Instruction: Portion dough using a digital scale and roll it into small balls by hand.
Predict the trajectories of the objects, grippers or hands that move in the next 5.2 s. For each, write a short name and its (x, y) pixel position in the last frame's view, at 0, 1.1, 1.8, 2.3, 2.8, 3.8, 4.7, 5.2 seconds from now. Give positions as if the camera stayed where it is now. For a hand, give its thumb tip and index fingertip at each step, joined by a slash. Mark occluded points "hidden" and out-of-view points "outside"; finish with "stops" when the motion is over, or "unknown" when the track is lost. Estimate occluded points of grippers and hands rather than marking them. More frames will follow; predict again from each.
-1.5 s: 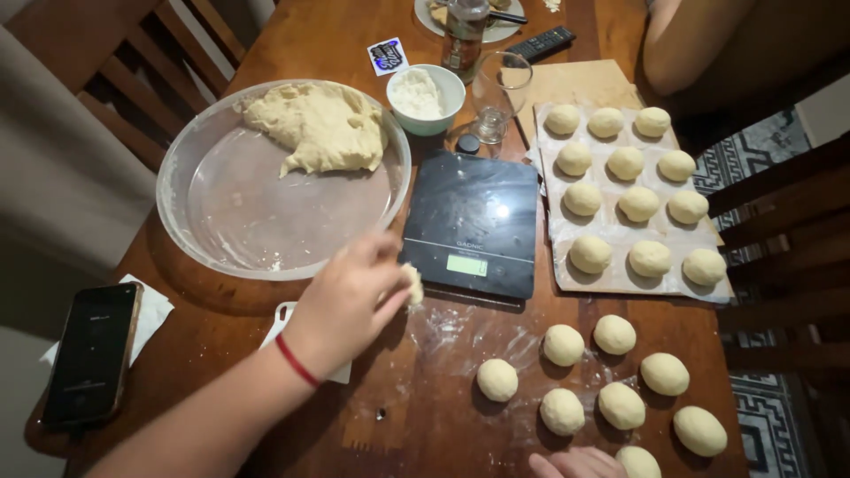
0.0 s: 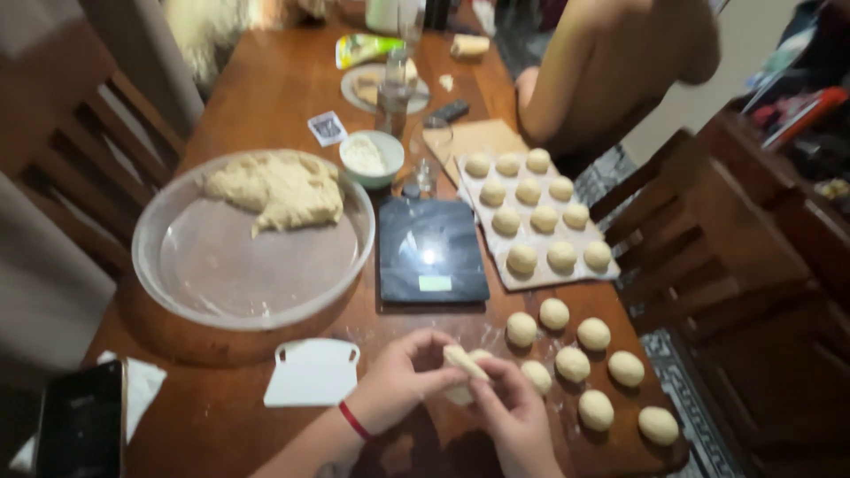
small piece of pale dough: (462, 366) (478, 370) (462, 378) (462, 389) (458, 384) (464, 375) (471, 380) (473, 372)
left hand: (464, 373)/(457, 353) (467, 360)/(473, 349) (464, 370)/(477, 351) (474, 376)/(485, 374) (468, 372)/(474, 356) (482, 388)/(487, 368) (470, 362)/(478, 355) (482, 402)/(479, 359)
right hand: (476, 382)/(473, 364) (473, 394)/(484, 380) (451, 406)/(469, 376) (454, 413)/(473, 385) (464, 416)/(467, 378) (467, 397)/(491, 380) (481, 393)/(483, 373) (481, 402)/(483, 382)

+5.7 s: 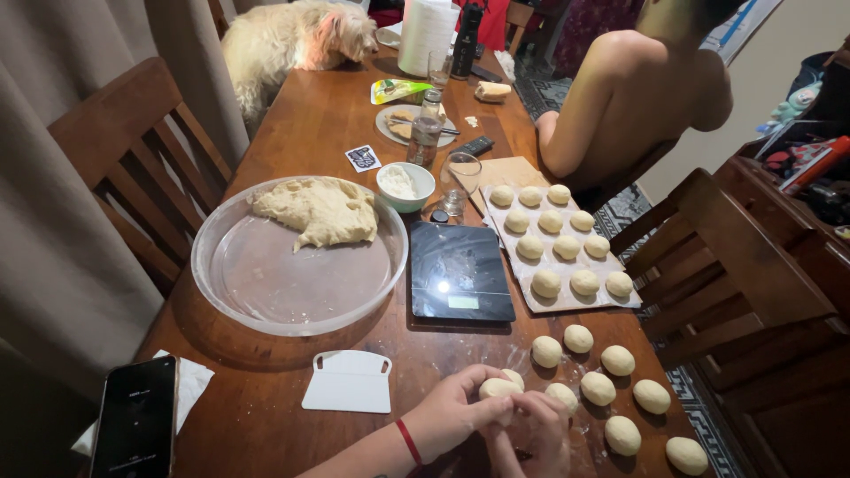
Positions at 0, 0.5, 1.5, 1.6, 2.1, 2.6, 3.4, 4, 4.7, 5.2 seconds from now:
small piece of pale dough: (498, 392) (501, 396) (496, 404) (505, 397) (498, 391) (496, 398) (509, 390) (494, 404) (486, 403) (482, 410)
left hand: (509, 400)/(513, 383) (514, 409)/(519, 388) (496, 375)/(511, 384) (519, 412)/(511, 387) (517, 409)/(513, 384) (516, 408)/(518, 392) (511, 393)/(514, 369) (496, 377)/(513, 386) (505, 397)/(506, 408) (496, 383)/(506, 401)
right hand: (486, 418)/(510, 398) (510, 412)/(516, 414) (505, 421)/(504, 395) (520, 414)/(521, 397) (503, 415)/(508, 405) (505, 418)/(510, 403) (513, 412)/(522, 394) (507, 423)/(505, 399) (511, 419)/(516, 399) (504, 423)/(522, 396)

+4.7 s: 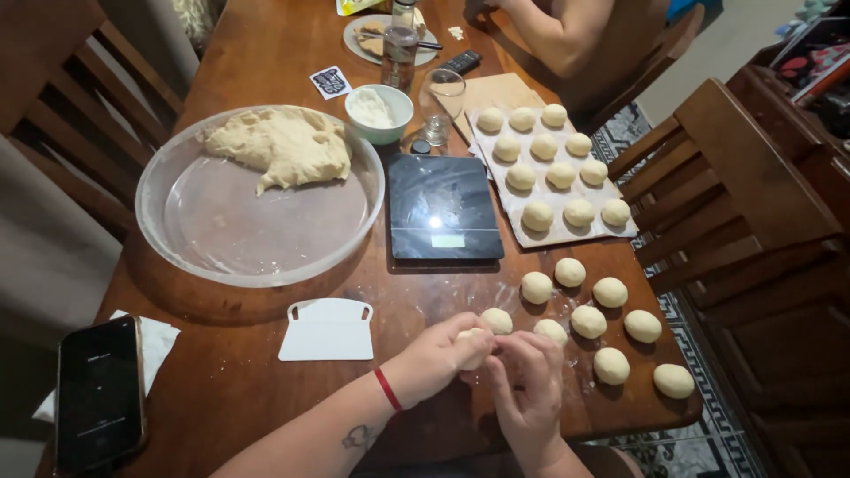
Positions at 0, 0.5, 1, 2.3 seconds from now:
left hand: (489, 336)/(490, 346) (479, 323)/(490, 341) (466, 323)/(502, 296) (442, 296)/(434, 294)
right hand: (494, 360)/(499, 339) (488, 363)/(506, 335) (471, 362)/(476, 326) (420, 389)/(417, 351)

